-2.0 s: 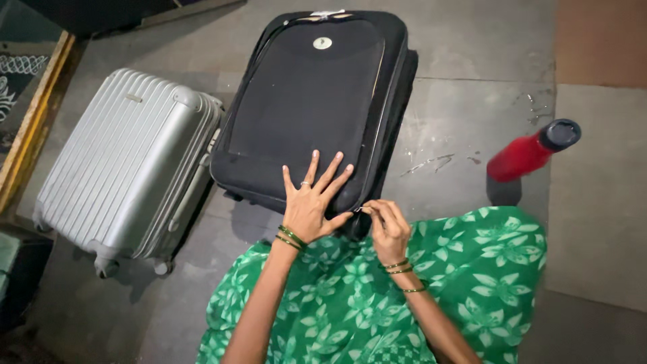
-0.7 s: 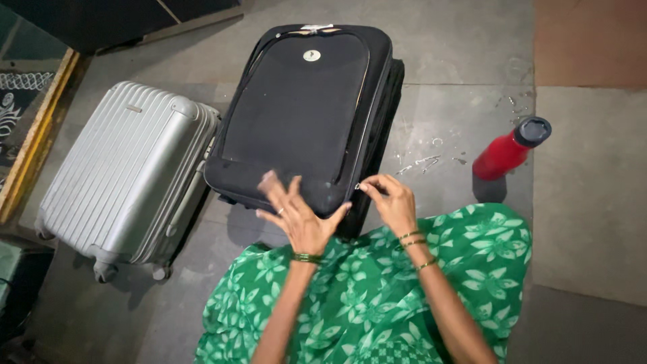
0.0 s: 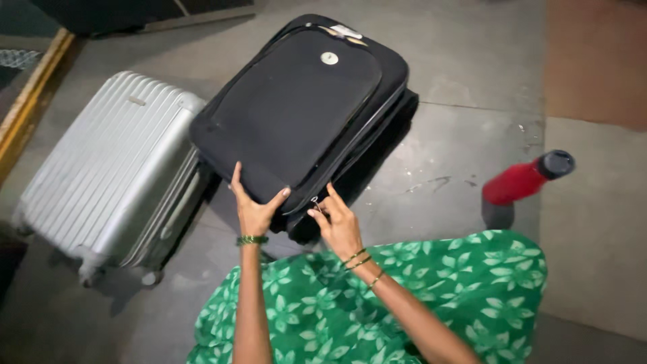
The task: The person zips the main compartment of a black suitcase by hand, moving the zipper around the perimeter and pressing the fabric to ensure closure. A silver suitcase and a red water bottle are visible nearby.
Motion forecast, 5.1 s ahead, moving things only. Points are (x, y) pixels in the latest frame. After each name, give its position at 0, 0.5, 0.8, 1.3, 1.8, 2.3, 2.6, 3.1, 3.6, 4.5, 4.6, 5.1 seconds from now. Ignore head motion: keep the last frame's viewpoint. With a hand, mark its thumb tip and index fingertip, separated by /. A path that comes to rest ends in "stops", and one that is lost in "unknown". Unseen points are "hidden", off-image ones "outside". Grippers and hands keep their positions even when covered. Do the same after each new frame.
black fabric suitcase: (301, 119) (297, 117) (295, 114) (296, 111) (296, 114) (288, 110) (292, 122) (301, 121) (305, 141) (287, 142) stops
left hand: (288, 190)/(238, 161) (333, 153)/(315, 118) (329, 157)/(316, 121) (339, 178)/(317, 123) (330, 180)/(316, 122) (316, 182)/(318, 128) (317, 187)/(304, 141) (317, 189)/(307, 147) (291, 230)/(282, 185) (316, 202)/(304, 157) (313, 203)/(305, 157) (303, 216)/(305, 157)
right hand: (315, 208)/(322, 207) (318, 200)/(320, 199) (325, 192)/(327, 191) (354, 149)/(358, 151) (388, 50)/(397, 65) (392, 118)/(391, 116) (394, 70)/(401, 73) (414, 56)/(415, 83) (429, 133)/(417, 146) (354, 177)/(349, 176) (356, 179)/(350, 176) (309, 218)/(320, 215)

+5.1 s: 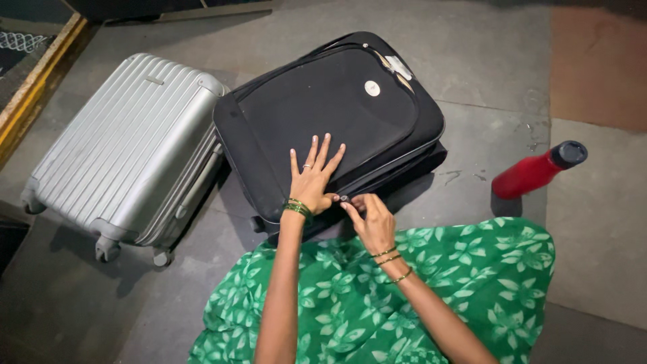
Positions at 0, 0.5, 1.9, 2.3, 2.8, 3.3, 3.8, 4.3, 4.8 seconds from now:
left hand: (336, 204)/(344, 146) (337, 205)/(344, 145) (373, 183)/(377, 128) (377, 190)/(378, 130) (378, 193)/(377, 129) (303, 169)/(290, 154) (293, 174)/(284, 152) (253, 151)/(254, 129) (365, 155)/(362, 128)
right hand: (344, 206)/(355, 203) (349, 203)/(355, 204) (379, 179)/(383, 182) (393, 177)/(393, 176) (421, 159)/(422, 160) (434, 91)/(437, 98) (434, 102)/(430, 117) (432, 169)/(427, 178) (365, 204)/(376, 203)

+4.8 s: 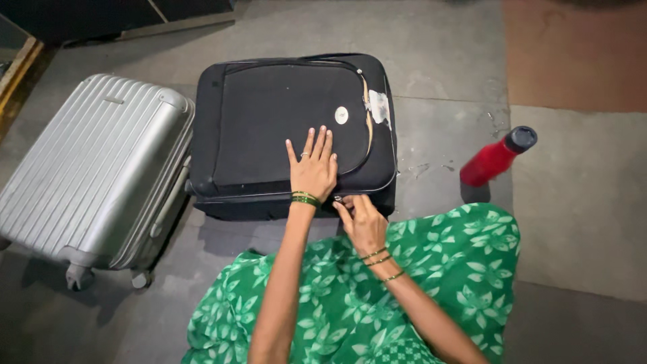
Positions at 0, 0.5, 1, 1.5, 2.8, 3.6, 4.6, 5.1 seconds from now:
black fabric suitcase: (293, 135) (298, 136) (305, 133) (312, 128) (317, 125) (325, 121) (303, 131) (308, 150)
left hand: (335, 157)/(330, 132) (334, 159)/(331, 134) (338, 159)/(333, 134) (371, 156)/(363, 127) (387, 189)/(363, 126) (378, 192)/(367, 127) (391, 173)/(360, 122) (367, 223)/(349, 165)
right hand: (337, 205)/(348, 203) (347, 207)/(357, 213) (381, 203)/(387, 206) (377, 199)/(382, 201) (399, 184)/(401, 182) (414, 156)/(416, 155) (389, 158)/(385, 153) (381, 207)/(380, 199)

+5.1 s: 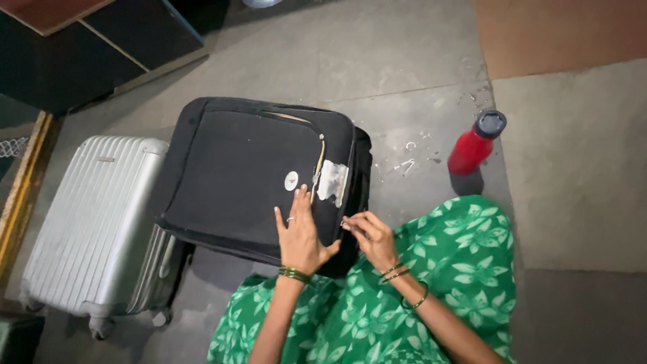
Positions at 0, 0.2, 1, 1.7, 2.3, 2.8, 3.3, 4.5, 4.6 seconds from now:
black fabric suitcase: (263, 184) (261, 187) (262, 183) (262, 178) (274, 169) (282, 160) stops
left hand: (338, 244)/(306, 191) (344, 235)/(308, 189) (344, 229)/(311, 187) (299, 221)/(243, 233) (282, 217)/(228, 203) (239, 186)/(214, 166) (319, 181)/(303, 161) (320, 177)/(309, 156) (320, 176)/(309, 156)
right hand: (350, 225)/(347, 218) (354, 225)/(349, 219) (361, 162)/(362, 160) (326, 102)/(334, 111) (368, 116)/(371, 129) (388, 161)/(386, 168) (368, 150)/(372, 147) (381, 167)/(378, 161) (384, 164)/(378, 161)

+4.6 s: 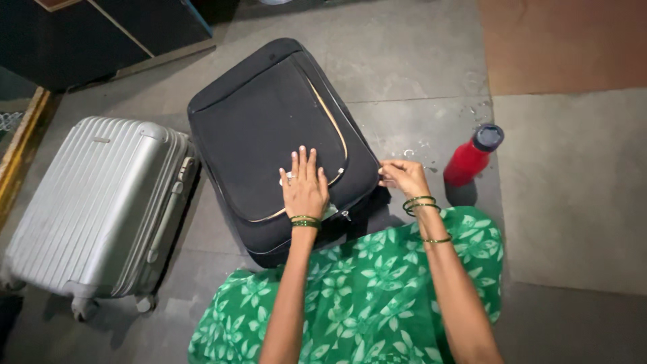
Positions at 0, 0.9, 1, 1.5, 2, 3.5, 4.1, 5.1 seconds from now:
black fabric suitcase: (285, 153) (284, 151) (283, 152) (280, 150) (288, 156) (284, 151) (280, 151) (260, 148)
left hand: (320, 170)/(311, 149) (321, 176)/(318, 159) (345, 193)/(341, 180) (366, 197)/(367, 191) (375, 196)/(374, 191) (341, 181)/(331, 151) (322, 190)/(315, 172) (287, 198)/(278, 178)
right hand: (384, 164)/(379, 162) (373, 188)/(382, 180) (375, 189)/(382, 184) (378, 184)/(382, 174) (386, 176)/(380, 174) (362, 214)/(364, 212) (383, 188)/(386, 183) (333, 217)/(335, 208)

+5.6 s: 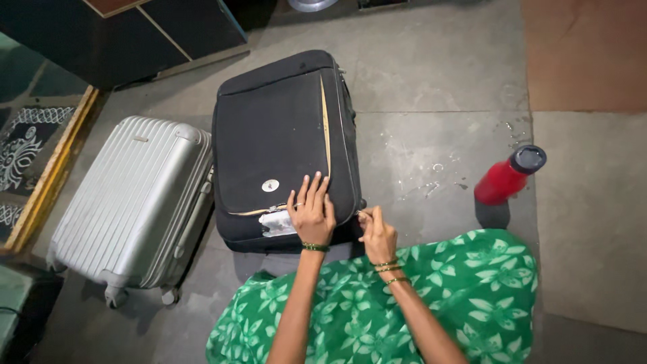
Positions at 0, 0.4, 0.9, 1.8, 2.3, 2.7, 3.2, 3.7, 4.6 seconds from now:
black fabric suitcase: (286, 152) (284, 153) (277, 157) (276, 164) (275, 164) (274, 164) (276, 167) (270, 169) (267, 180)
left hand: (326, 195)/(325, 178) (329, 199)/(324, 183) (356, 199)/(322, 165) (347, 226)/(317, 182) (343, 226)/(321, 182) (344, 229)/(321, 183) (345, 229)/(324, 184) (222, 228)/(218, 216) (226, 228)/(213, 212)
right hand: (365, 213)/(364, 213) (364, 192)/(362, 192) (362, 199)/(361, 194) (357, 229)/(354, 222) (358, 216)/(354, 211) (359, 189)/(357, 185) (357, 179)/(358, 177) (377, 225)/(375, 226) (335, 222)/(336, 218)

